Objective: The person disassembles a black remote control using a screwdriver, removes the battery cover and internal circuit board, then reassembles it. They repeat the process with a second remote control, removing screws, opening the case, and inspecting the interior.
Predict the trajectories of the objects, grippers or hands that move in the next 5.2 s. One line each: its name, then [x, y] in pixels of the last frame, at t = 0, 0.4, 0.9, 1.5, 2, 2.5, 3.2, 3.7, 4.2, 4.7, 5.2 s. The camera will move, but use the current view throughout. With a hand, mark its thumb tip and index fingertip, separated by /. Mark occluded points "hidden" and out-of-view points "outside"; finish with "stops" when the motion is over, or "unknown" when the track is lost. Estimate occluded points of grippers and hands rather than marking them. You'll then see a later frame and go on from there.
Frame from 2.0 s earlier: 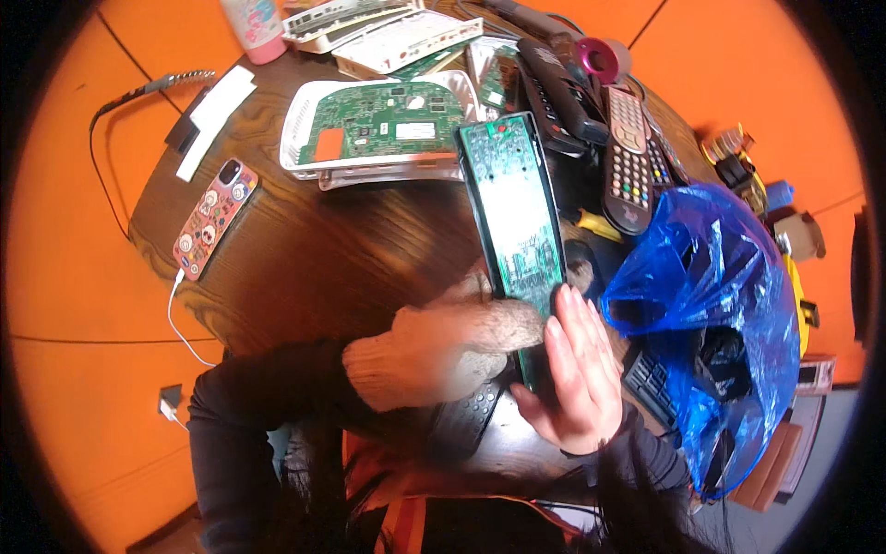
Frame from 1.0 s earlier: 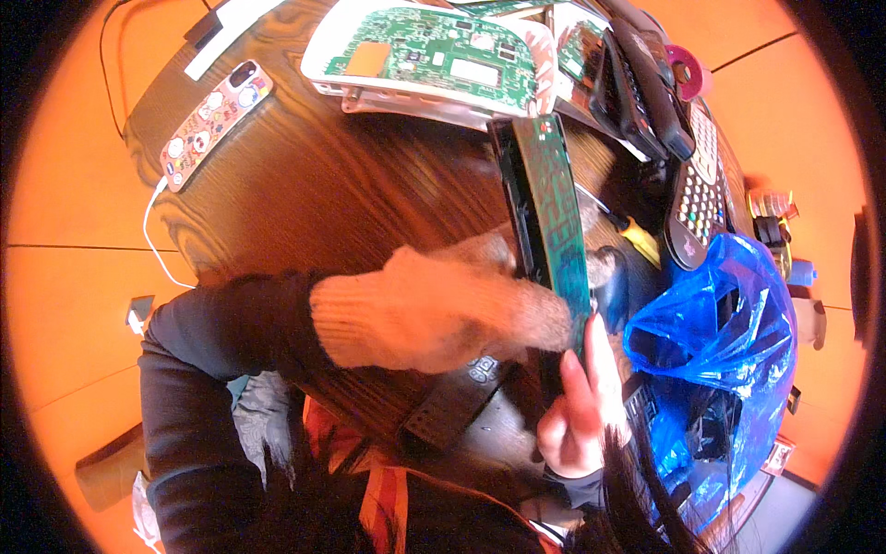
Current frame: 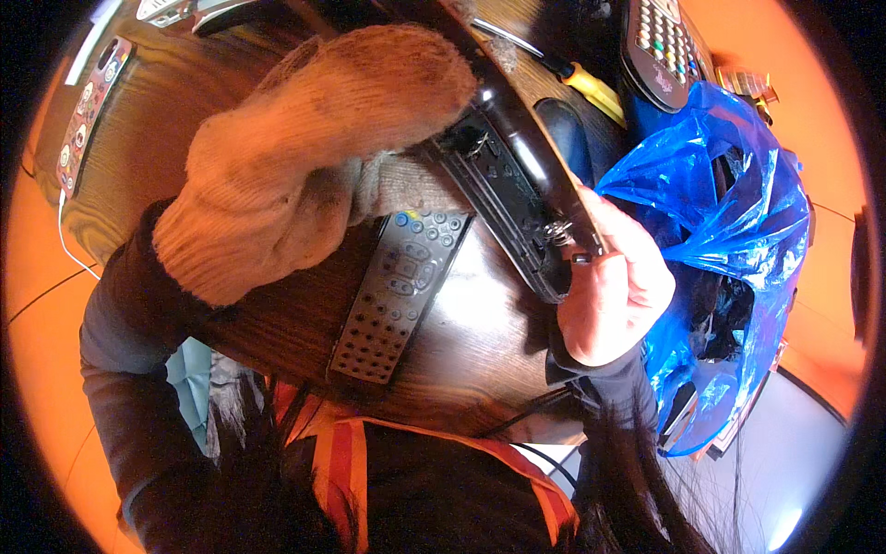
green remote circuit board: [498, 94] [497, 117] [505, 117] [533, 101] [538, 99] [550, 104] [529, 108] [495, 132] [488, 130] [459, 78] [444, 74]
black remote back casing: [464, 145] [463, 143] [470, 147] [465, 130] [482, 150] [495, 147] [488, 149] [474, 153] [468, 151] [367, 78] [393, 100]
left hand: [333, 78]/[403, 38] [352, 47]/[423, 40] [319, 52]/[390, 43] [360, 53]/[361, 31] [225, 105]/[283, 38] [199, 106]/[231, 62] [239, 106]/[240, 52] [292, 62]/[377, 42] [325, 52]/[394, 35] [463, 138]/[509, 61] [457, 201]/[548, 130]
right hand: [578, 256]/[557, 193] [599, 298]/[555, 194] [609, 302]/[562, 180] [642, 296]/[600, 178] [647, 284]/[608, 181] [642, 289]/[609, 182] [620, 301]/[583, 195] [582, 305]/[546, 211] [511, 351]/[549, 205] [524, 278]/[533, 253] [515, 283]/[524, 252]

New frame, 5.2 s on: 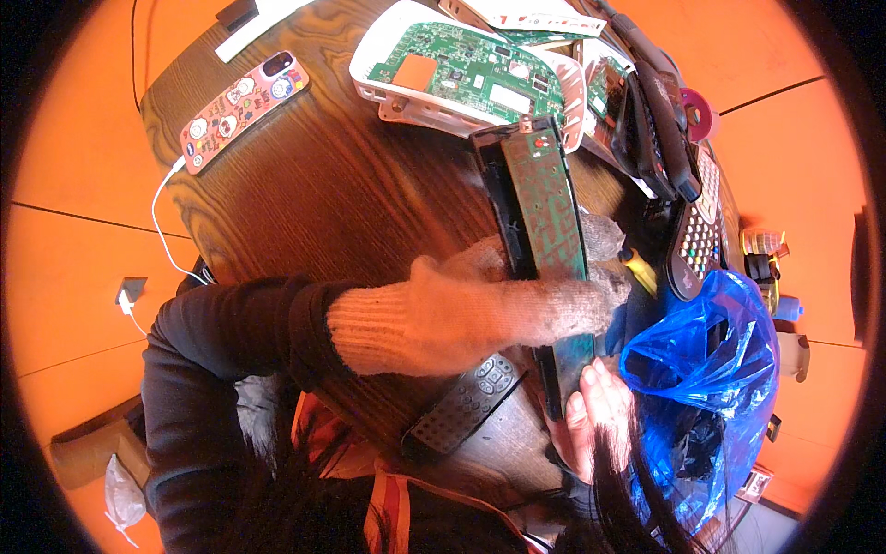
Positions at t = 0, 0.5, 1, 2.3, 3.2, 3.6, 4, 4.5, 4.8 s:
green remote circuit board: [556, 247] [544, 252] [541, 246] [542, 262] [525, 284] [536, 288] [530, 363] [533, 350] [534, 342]
black remote back casing: [518, 252] [497, 256] [494, 251] [496, 259] [492, 302] [554, 261] [536, 343] [526, 372] [517, 392]
left hand: [552, 339]/[614, 309] [542, 346]/[611, 313] [529, 333]/[589, 294] [564, 345]/[586, 305] [567, 201]/[597, 205] [530, 188]/[568, 184] [503, 201]/[545, 188] [489, 255]/[527, 223] [516, 282]/[537, 253]
right hand: [555, 397]/[571, 377] [551, 398]/[566, 383] [550, 399]/[562, 384] [507, 430]/[507, 412] [519, 437]/[575, 384] [564, 397]/[594, 330] [552, 404]/[582, 356] [557, 405]/[568, 373] [550, 421]/[564, 391]

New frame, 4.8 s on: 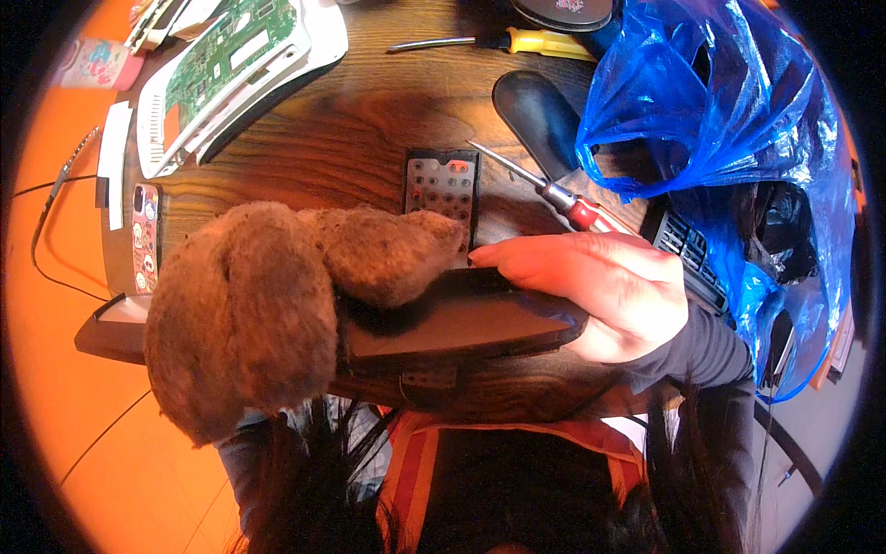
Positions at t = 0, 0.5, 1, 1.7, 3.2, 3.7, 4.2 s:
green remote circuit board: [367, 259] [352, 245] [365, 198] [348, 208] [369, 183] [375, 186] [392, 207]
black remote back casing: [374, 332] [359, 204] [373, 149] [358, 155] [365, 218] [370, 220] [388, 245]
left hand: [226, 255]/[274, 181] [196, 198]/[237, 158] [264, 139]/[320, 75] [265, 154]/[305, 86] [315, 131]/[349, 110] [331, 141]/[374, 119] [358, 157]/[385, 133]
right hand: [523, 313]/[506, 270] [517, 348]/[545, 295] [509, 296]/[524, 258] [512, 280]/[524, 245] [529, 251]/[525, 207] [535, 257]/[509, 224] [531, 283]/[547, 294]

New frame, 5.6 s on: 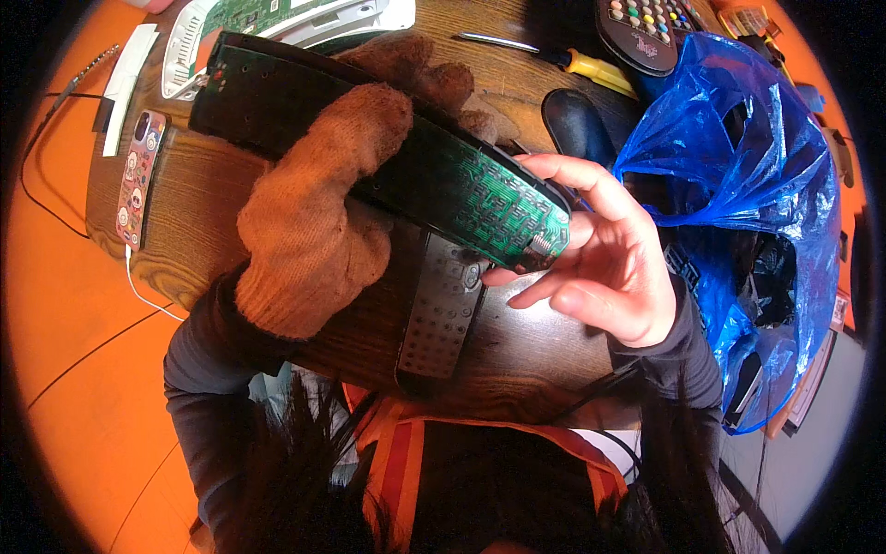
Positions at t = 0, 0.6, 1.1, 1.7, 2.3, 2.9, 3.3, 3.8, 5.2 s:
green remote circuit board: [401, 169] [384, 126] [437, 126] [308, 161] [335, 163] [367, 173] [432, 226] [391, 178] [395, 175]
black remote back casing: [422, 122] [410, 100] [479, 97] [350, 113] [374, 138] [412, 160] [485, 226] [436, 163] [436, 166]
remote front casing with keypad: [451, 277] [451, 277] [451, 277] [451, 277] [451, 277] [518, 239] [528, 300] [508, 181] [562, 145]
left hand: [371, 96]/[438, 58] [444, 166]/[470, 107] [476, 164]/[511, 138] [214, 28]/outside [271, 25]/[376, 23] [370, 80]/[411, 86] [462, 158]/[504, 167] [385, 78]/[445, 71] [401, 95]/[448, 119]
right hand: [534, 281]/[518, 163] [538, 275]/[534, 188] [536, 267]/[520, 260] [551, 240]/[527, 199] [521, 296]/[487, 266] [526, 296]/[500, 277] [555, 317]/[545, 321] [585, 212]/[532, 194] [681, 261]/[522, 203]

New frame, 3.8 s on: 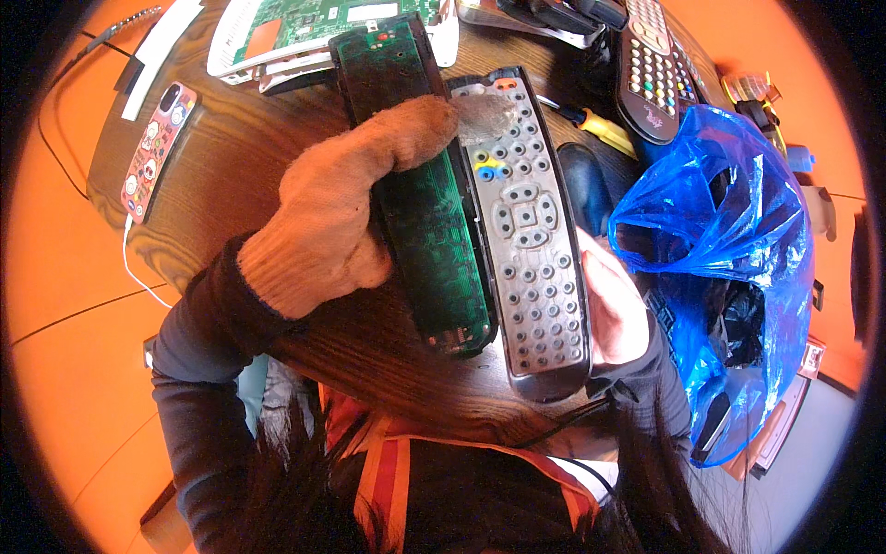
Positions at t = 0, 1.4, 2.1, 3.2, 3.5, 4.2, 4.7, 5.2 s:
green remote circuit board: [418, 201] [420, 198] [469, 215] hidden hidden hidden hidden hidden
black remote back casing: [461, 194] [458, 197] [448, 231] [469, 218] [502, 290] [504, 295] [529, 276] [530, 273]
remote front casing with keypad: [526, 219] [577, 197] [518, 207] [502, 277] [525, 311] [526, 314] [547, 305] [542, 312]
left hand: [432, 111]/[480, 113] [441, 128]/[472, 156] [457, 137]/[502, 149] [532, 239]/[552, 253] [543, 324]/[544, 324] [529, 363]/[538, 342] [493, 367]/[521, 340] [494, 368]/[500, 326]
right hand: [580, 254]/[534, 233] [661, 299]/[524, 241] [511, 324]/[541, 212] [603, 277]/[609, 200] [596, 255]/[553, 205] [574, 268]/[544, 245] [630, 236]/[596, 186] [626, 245]/[596, 199]

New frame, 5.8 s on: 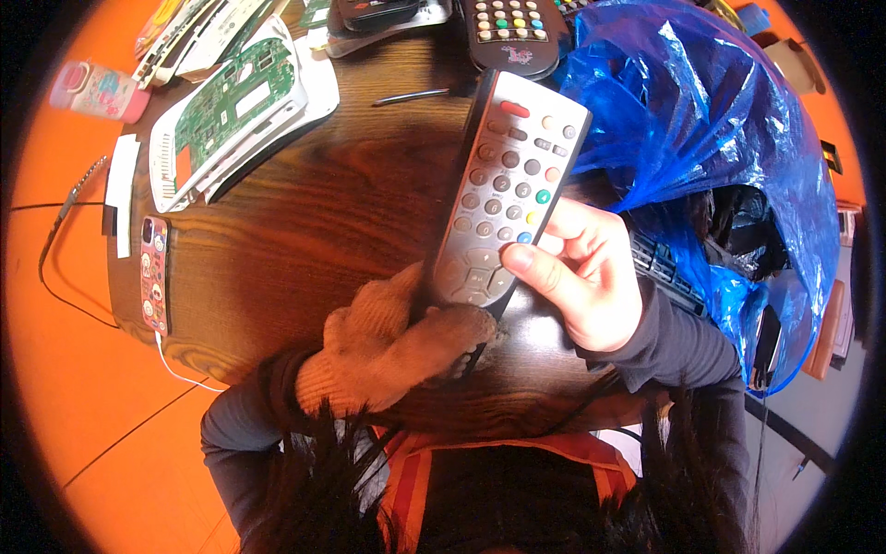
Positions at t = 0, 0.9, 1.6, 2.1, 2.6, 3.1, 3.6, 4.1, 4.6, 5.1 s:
black remote back casing: [433, 249] [438, 241] [448, 258] [463, 278] [455, 305] [483, 235] [449, 257] [478, 298] [482, 302] [453, 235]
remote front casing with keypad: [478, 270] [445, 257] [455, 273] [469, 290] [460, 318] [464, 207] [441, 235] [473, 281] [478, 284] [556, 255]
left hand: [471, 323]/[467, 304] [429, 305]/[414, 199] [444, 314]/[428, 207] [456, 329]/[443, 229] [449, 341]/[475, 236] [440, 323]/[437, 230] [383, 304]/[399, 208] [443, 349]/[453, 247] [444, 340]/[457, 252] [418, 267]/[347, 149]
right hand: [507, 264]/[473, 216] [523, 245]/[519, 173] [505, 272]/[510, 225] [490, 290]/[485, 255] [506, 303]/[508, 278] [515, 319]/[506, 252] [531, 282]/[555, 104] [519, 311]/[518, 248] [521, 294]/[502, 261] [509, 313]/[497, 238]

